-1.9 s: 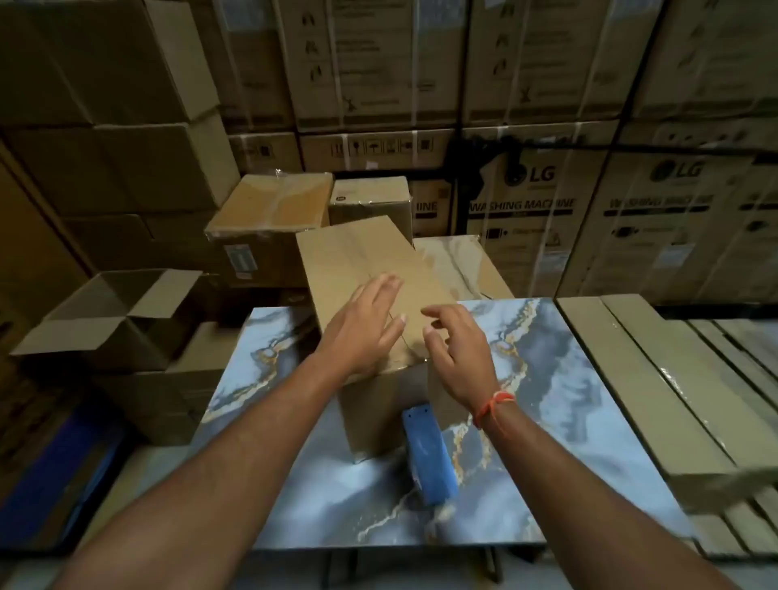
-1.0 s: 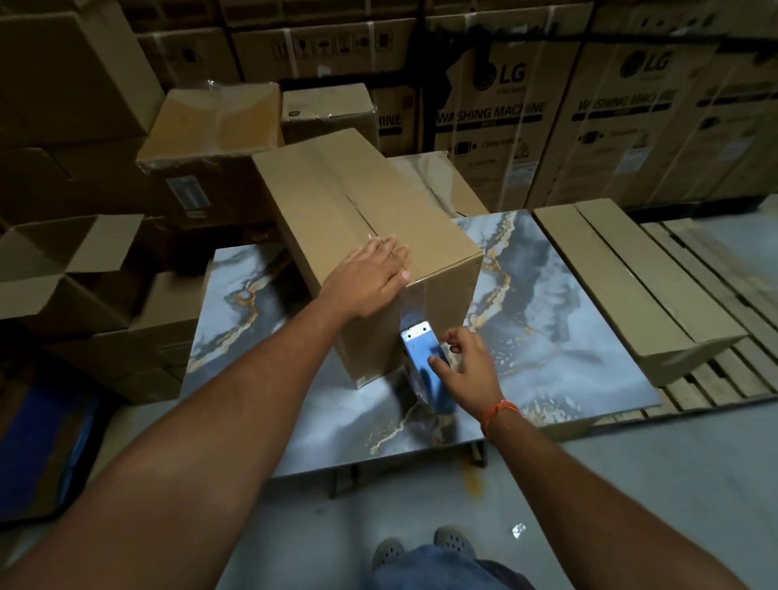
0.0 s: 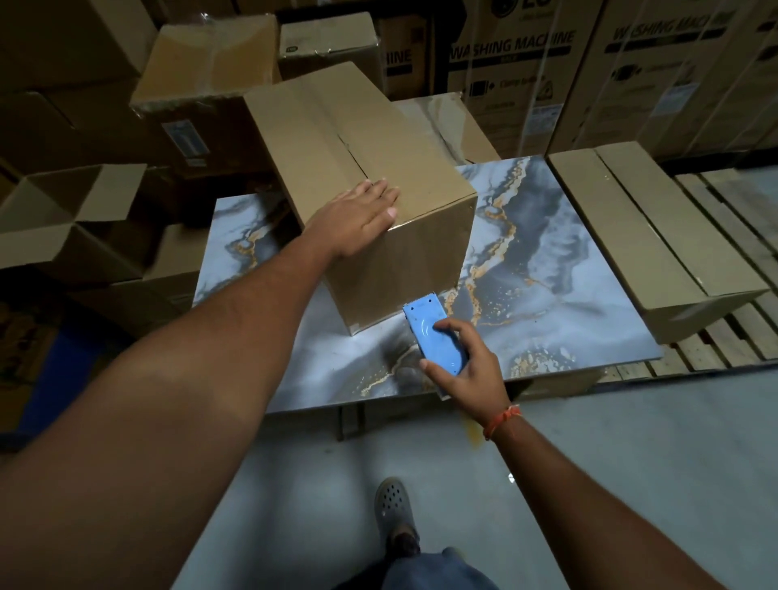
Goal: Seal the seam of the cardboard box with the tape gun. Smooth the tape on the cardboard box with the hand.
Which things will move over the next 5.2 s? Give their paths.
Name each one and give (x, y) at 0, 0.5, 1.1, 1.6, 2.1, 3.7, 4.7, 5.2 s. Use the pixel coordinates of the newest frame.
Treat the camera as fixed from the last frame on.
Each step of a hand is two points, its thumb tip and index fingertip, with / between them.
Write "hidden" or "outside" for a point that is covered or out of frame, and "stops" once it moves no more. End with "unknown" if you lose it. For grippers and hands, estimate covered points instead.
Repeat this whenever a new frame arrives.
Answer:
blue tape gun: (434, 337) (430, 335) (412, 309) (436, 340) (424, 323) (445, 382) (477, 305) (517, 305)
left hand: (389, 209)/(394, 185) (404, 242)/(394, 184) (402, 251)/(396, 184) (407, 249)/(393, 184) stops
right hand: (424, 363)/(438, 329) (431, 334)/(426, 323) (410, 298)/(403, 296) (438, 340)/(434, 330) (426, 313)/(422, 308) (438, 334)/(435, 335) (468, 315)/(469, 303) (499, 327)/(490, 311)

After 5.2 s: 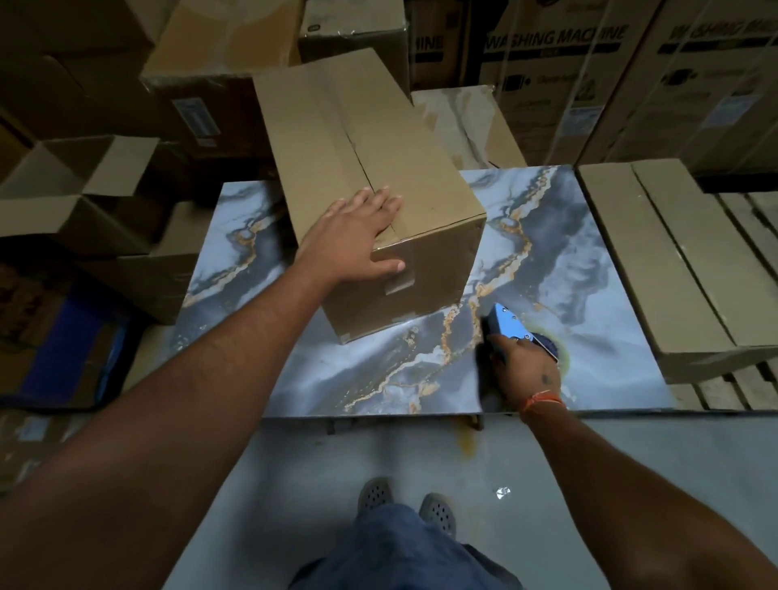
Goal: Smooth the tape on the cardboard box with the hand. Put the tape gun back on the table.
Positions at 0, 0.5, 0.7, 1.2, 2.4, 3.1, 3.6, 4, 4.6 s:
plain brown cardboard box: (368, 185) (368, 185) (368, 185) (359, 178) (355, 181) (346, 188) stops
blue tape gun: (520, 333) (531, 348) (512, 354) (512, 354) (512, 354) (512, 354) (512, 337) (527, 339) (519, 283)
left hand: (403, 263)/(398, 192) (407, 261)/(398, 198) (389, 217)/(396, 189) (394, 214)/(401, 175) (384, 204)/(381, 166) (403, 197)/(382, 171) (476, 322)/(485, 315) (489, 345)/(491, 348) (516, 297)/(501, 279)
right hand: (497, 356)/(490, 337) (463, 342)/(490, 304) (408, 281)/(450, 243) (349, 243)/(411, 240) (437, 213)/(448, 198) (462, 223)/(474, 194) (511, 346)/(508, 334) (504, 356)/(514, 340) (502, 321)/(521, 281)

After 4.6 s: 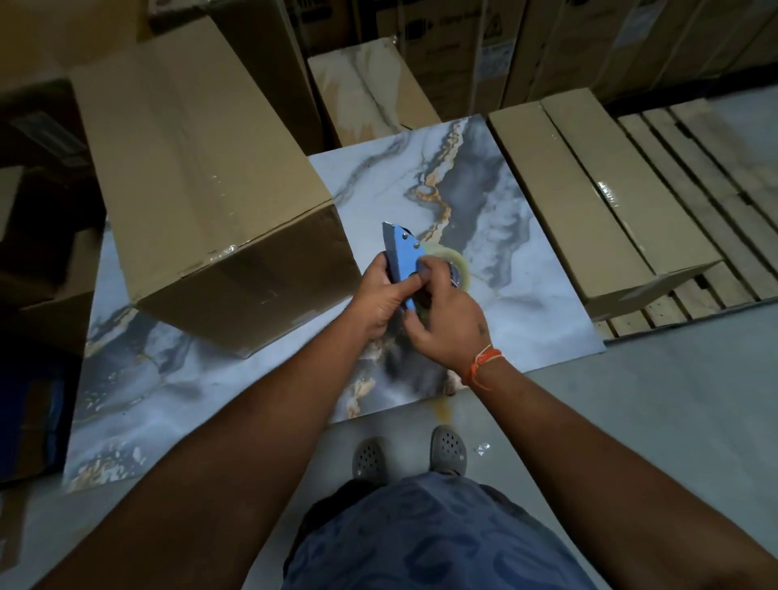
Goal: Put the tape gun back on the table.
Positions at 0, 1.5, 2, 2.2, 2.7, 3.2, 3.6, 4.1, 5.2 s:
blue tape gun: (419, 265) (430, 293) (426, 292) (427, 288) (431, 286) (435, 282) (433, 283) (425, 280) (397, 277)
left hand: (427, 277)/(411, 259) (421, 319)/(425, 277) (416, 317)/(423, 276) (419, 313)/(423, 272) (423, 310)/(428, 269) (422, 308)/(428, 267) (422, 306)/(426, 266) (419, 304)/(422, 267) (408, 304)/(397, 268)
right hand: (411, 308)/(425, 260) (455, 272)/(438, 237) (445, 271)/(428, 241) (444, 267)/(431, 237) (445, 256)/(432, 231) (444, 254)/(430, 227) (436, 255)/(421, 231) (440, 246)/(439, 243) (426, 272)/(434, 262)

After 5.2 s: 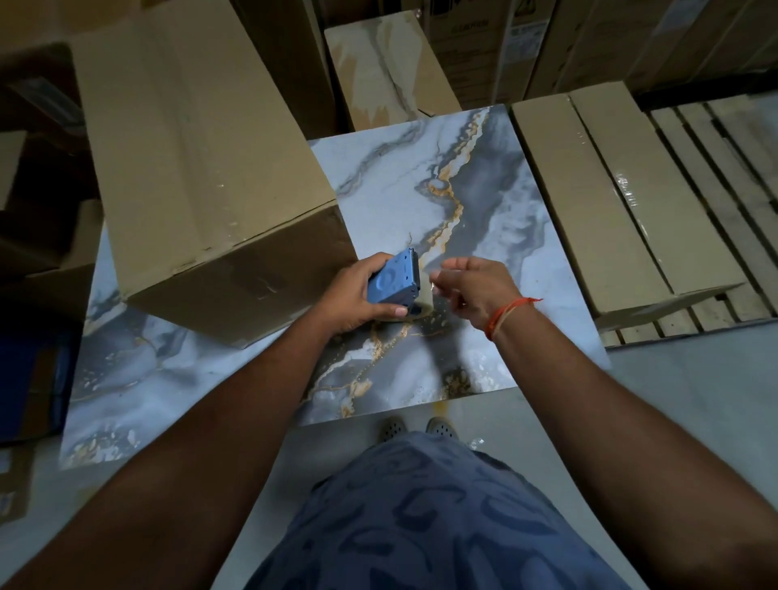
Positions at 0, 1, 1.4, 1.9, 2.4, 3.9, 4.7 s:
blue tape gun: (400, 283) (425, 292) (422, 289) (425, 280) (409, 290) (462, 305) (464, 301)
scrap of clear tape: hidden hidden hidden (464, 243) (517, 206) (568, 266) (562, 260)
left hand: (410, 311)/(401, 271) (442, 307)/(420, 263) (433, 305)/(410, 268) (432, 298)/(413, 247) (413, 306)/(403, 258) (483, 287)/(469, 281) (538, 271)/(543, 269)
right hand: (431, 279)/(440, 269) (452, 269)/(465, 254) (463, 256)/(478, 238) (482, 238)/(506, 219) (528, 195)/(557, 172) (588, 266)/(591, 244) (583, 256)/(592, 229)

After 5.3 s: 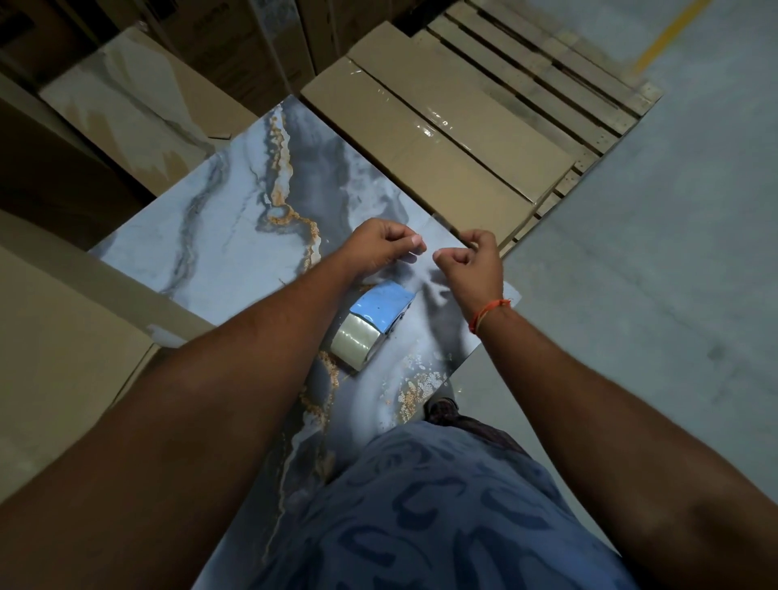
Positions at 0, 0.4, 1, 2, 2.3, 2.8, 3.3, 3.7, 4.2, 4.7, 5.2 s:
blue tape gun: (370, 325) (370, 325) (370, 325) (370, 325) (370, 325) (370, 325) (370, 325) (366, 327) (373, 325) (398, 324) (404, 341)
scrap of clear tape: (429, 252) (428, 248) (422, 243) (413, 248) (410, 245) (407, 253) (405, 255) (385, 286) hidden hidden hidden
left hand: (416, 242)/(417, 248) (413, 244)/(414, 236) (403, 241)/(407, 230) (403, 249)/(405, 244) (403, 251)/(403, 245) (404, 253)/(403, 246) (400, 259)/(400, 255) (383, 270)/(372, 285) (403, 324)/(387, 287) (417, 342)/(405, 310) (428, 376)/(426, 363)
right hand: (440, 256)/(460, 238) (443, 258)/(444, 247) (433, 252)/(435, 239) (424, 255)/(422, 249) (403, 264)/(409, 242) (410, 260)/(408, 260) (408, 259)/(409, 260) (390, 289)/(389, 292) (413, 313)/(396, 299) (429, 324)/(410, 310) (455, 365)/(443, 350)

